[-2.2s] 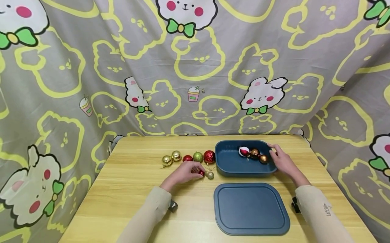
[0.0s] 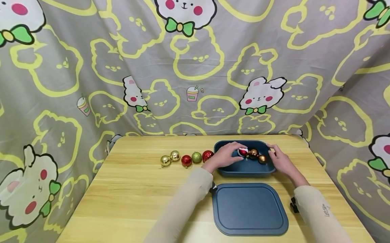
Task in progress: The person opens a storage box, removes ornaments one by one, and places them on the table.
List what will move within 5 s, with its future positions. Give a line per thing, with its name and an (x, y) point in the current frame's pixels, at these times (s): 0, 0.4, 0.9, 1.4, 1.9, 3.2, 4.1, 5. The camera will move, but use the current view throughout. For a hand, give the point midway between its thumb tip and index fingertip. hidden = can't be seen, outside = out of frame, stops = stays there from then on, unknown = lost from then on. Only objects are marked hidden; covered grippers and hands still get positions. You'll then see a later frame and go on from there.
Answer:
red and white ball ornament: (243, 152) (243, 152) (242, 154) (241, 156) (242, 155) (237, 156) (211, 160) (191, 169)
left hand: (246, 154) (248, 154) (246, 157) (247, 159) (247, 158) (242, 159) (217, 162) (195, 171)

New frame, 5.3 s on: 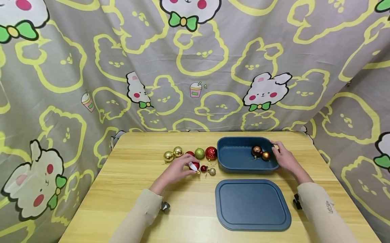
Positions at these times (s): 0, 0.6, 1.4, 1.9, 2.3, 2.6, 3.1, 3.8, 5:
left hand: (198, 169) (197, 170) (198, 171) (198, 171) (201, 168) (215, 160) (236, 152) (260, 150) (259, 156)

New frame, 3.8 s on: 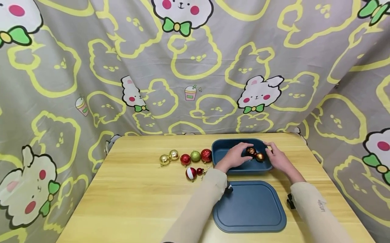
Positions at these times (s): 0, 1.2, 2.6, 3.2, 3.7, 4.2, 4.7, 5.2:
shiny bronze ball ornament: (251, 151) (249, 155) (223, 146) (196, 150) (184, 159) (180, 165) (180, 169) (180, 170)
left hand: (254, 151) (254, 158) (225, 148) (198, 151) (186, 160) (182, 167) (182, 170) (181, 171)

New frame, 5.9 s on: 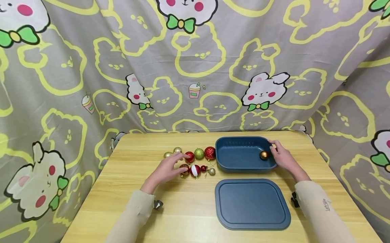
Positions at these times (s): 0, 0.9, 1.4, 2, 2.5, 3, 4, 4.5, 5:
small matte copper ball ornament: (264, 155) (264, 155) (264, 155) (264, 155) (264, 155) (267, 164) (264, 161) (253, 154) (228, 152)
left hand: (189, 164) (238, 152) (253, 149) (262, 153) (264, 158) (267, 165) (268, 163) (257, 156) (231, 153)

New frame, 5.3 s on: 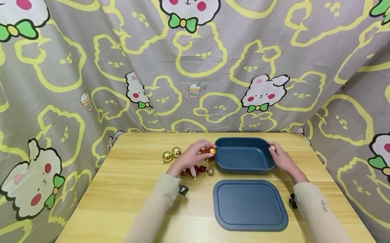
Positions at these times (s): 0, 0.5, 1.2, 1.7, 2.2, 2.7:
small matte copper ball ornament: (212, 151) (190, 153) (174, 159) (172, 164) (172, 167) (172, 169)
left hand: (215, 152) (192, 153) (176, 159) (173, 165) (173, 168) (174, 169)

